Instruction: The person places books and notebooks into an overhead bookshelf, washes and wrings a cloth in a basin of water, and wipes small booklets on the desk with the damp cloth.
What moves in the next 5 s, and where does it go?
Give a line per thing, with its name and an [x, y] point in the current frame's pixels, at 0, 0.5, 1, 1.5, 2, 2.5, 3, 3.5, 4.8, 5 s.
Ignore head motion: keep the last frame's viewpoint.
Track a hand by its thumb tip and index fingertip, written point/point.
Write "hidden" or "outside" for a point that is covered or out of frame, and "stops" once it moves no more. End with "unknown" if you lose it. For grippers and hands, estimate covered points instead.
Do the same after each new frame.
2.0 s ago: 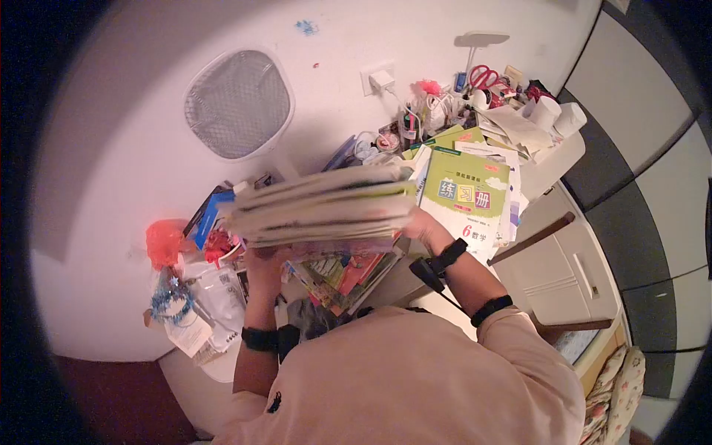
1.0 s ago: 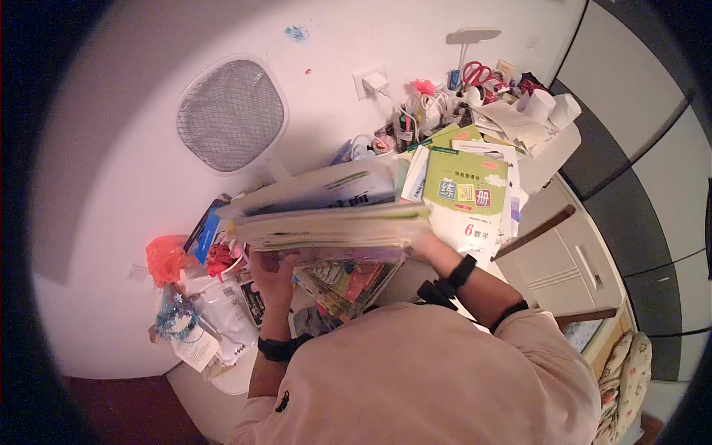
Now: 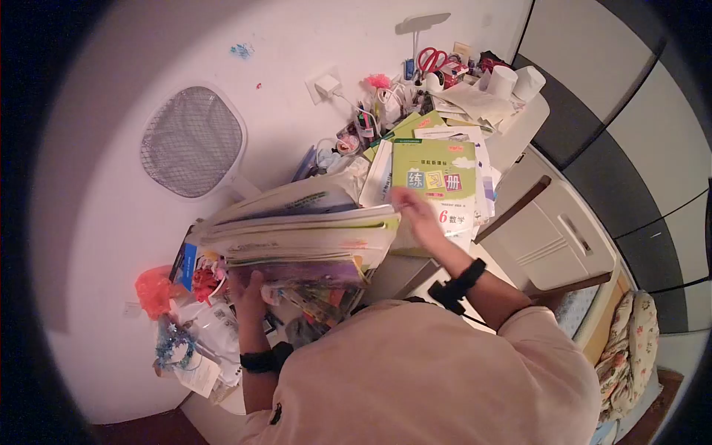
thick stack of books with purple cover: [298, 236] [310, 247] [309, 246] [308, 249] [310, 251] [318, 253] [323, 257] [329, 258] [336, 262] [345, 279]
green and white math workbook: [436, 187] [432, 194] [443, 182] [451, 183] [454, 171] [471, 167] [422, 195] [417, 201] hidden hidden
left hand: [260, 272]/[246, 252] [263, 274]/[252, 257] [262, 277]/[247, 259] [264, 274]/[250, 257] [263, 276]/[248, 257] [264, 276]/[248, 259] [268, 278]/[250, 257] [271, 278]/[255, 255] [276, 294]/[258, 270] [273, 288]/[256, 265]
right hand: [397, 207]/[396, 191] [456, 210]/[472, 207] [473, 185]/[484, 183] [482, 178]/[493, 171] [484, 166]/[495, 151] [500, 164]/[506, 152] [451, 174]/[448, 165] [437, 181]/[439, 157] [378, 225]/[383, 209] [357, 241]/[372, 228]

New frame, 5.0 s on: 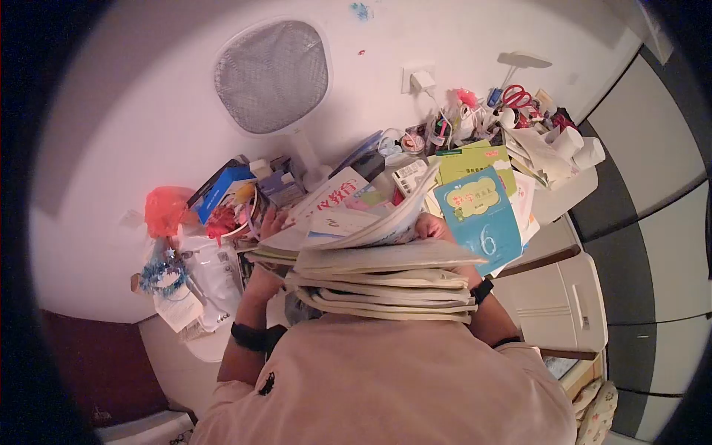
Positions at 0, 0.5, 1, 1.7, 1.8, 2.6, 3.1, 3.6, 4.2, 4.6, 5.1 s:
thick stack of books with purple cover: [378, 273] [374, 280] [363, 277] [334, 210] [325, 213] [315, 220] [302, 208] [312, 230] hidden hidden hidden
left hand: [298, 255]/[288, 225] [320, 287]/[318, 250] [310, 283]/[300, 250] [290, 242]/[268, 212] [288, 254]/[264, 220] [286, 264]/[259, 234] [298, 267]/[278, 234] [286, 270]/[270, 239] unknown
right hand: [408, 242]/[424, 236] [407, 252]/[402, 219] [441, 271]/[439, 245] [404, 232]/[400, 193] [397, 240]/[383, 209] [374, 262]/[367, 224] [357, 236]/[349, 206] [369, 256]/[364, 213] unknown

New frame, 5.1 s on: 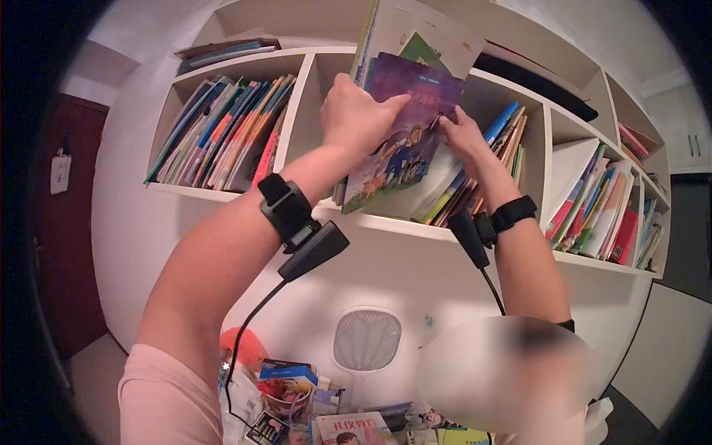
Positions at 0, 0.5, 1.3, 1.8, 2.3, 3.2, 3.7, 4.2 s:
thick stack of books with purple cover: [406, 111] [421, 149] [422, 169] [437, 164] hidden hidden hidden hidden
green workbook: [462, 437] [462, 437] [462, 437] [462, 437] [462, 437] [462, 437] [462, 437] [473, 421]
left hand: [405, 96]/[356, 88] [433, 131]/[399, 109] [403, 205]/[374, 182] [439, 191]/[406, 171] unknown
right hand: [433, 111]/[438, 103] [433, 132]/[443, 136] [460, 113]/[489, 112] [472, 109]/[490, 103] unknown

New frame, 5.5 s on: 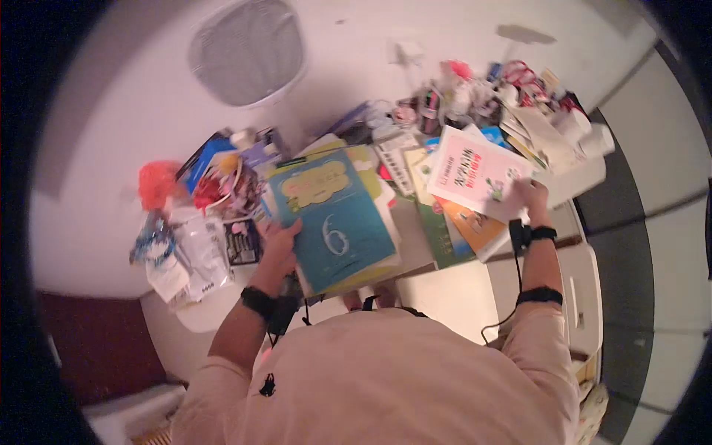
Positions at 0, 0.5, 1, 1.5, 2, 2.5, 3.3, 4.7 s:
teal notebook with a 6: [332, 220] [332, 221] [347, 170] [344, 167] hidden hidden hidden hidden
pale pink study booklet: [478, 174] [459, 154] [333, 224] [335, 227] hidden hidden hidden hidden
orange and white workbook: [478, 228] [478, 228] [473, 189] [477, 192] [344, 225] [342, 229] [344, 229] hidden
blue and white English test book: [492, 136] [492, 136] [492, 136] [492, 136] [492, 136] [469, 203] [458, 189] [322, 214]
left hand: [299, 217]/[298, 209] [296, 214]/[300, 208] [274, 208]/[293, 199] [278, 209]/[281, 201] [271, 190]/[288, 188] [292, 206]/[286, 198] [293, 209]/[285, 201] [306, 223]/[273, 211]
right hand: [516, 178]/[525, 179] [511, 184]/[519, 178] [497, 193]/[512, 187] [519, 201]/[520, 194] [420, 224]/[424, 210] [492, 215]/[509, 208] [492, 192]/[494, 175] [371, 204]/[373, 203]

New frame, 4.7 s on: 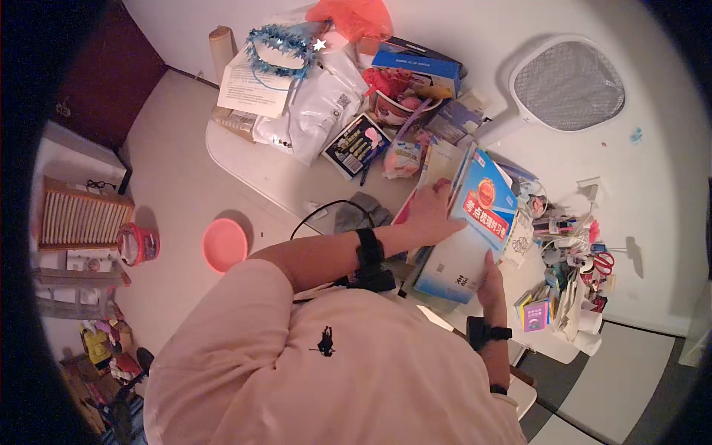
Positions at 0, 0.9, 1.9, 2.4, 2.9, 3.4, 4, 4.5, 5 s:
blue and white English test book: [472, 226] [471, 234] [475, 255] [510, 250] [551, 199] [531, 205] [540, 203] [511, 212] hidden
left hand: [460, 221]/[440, 177] [465, 215]/[448, 167] [459, 234]/[447, 198] [489, 206]/[478, 195] [535, 185]/[540, 155] [528, 181]/[526, 143] [546, 163]/[553, 123] [465, 203]/[467, 171] unknown
right hand: [490, 250]/[481, 244] [492, 255]/[486, 254] [494, 281]/[489, 277] [522, 285]/[533, 270] [551, 240]/[568, 227] [552, 234]/[565, 223] [552, 232]/[572, 220] [514, 234]/[533, 222] unknown

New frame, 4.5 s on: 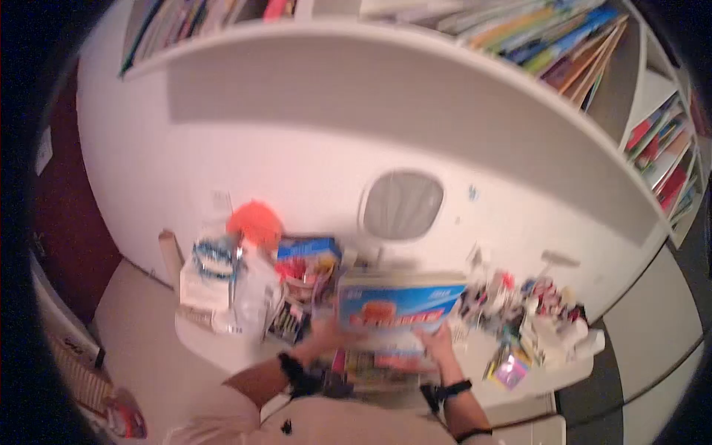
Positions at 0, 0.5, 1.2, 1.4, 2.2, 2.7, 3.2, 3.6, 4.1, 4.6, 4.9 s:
blue and white English test book: [395, 315] [504, 112] hidden outside hidden hidden hidden hidden hidden hidden hidden
pink picture book with a girl: [407, 349] [407, 349] [407, 349] [407, 349] [407, 349] [404, 328] [416, 324] [411, 331] [444, 329] [454, 341] [453, 345]
blue cartoon comic book: hidden hidden hidden hidden hidden hidden [384, 304] [384, 304] [384, 304] [399, 329] [408, 328]
left hand: [362, 326]/[355, 306] [405, 198]/[381, 125] unknown
right hand: [413, 328]/[424, 312] [548, 178]/[555, 150] unknown

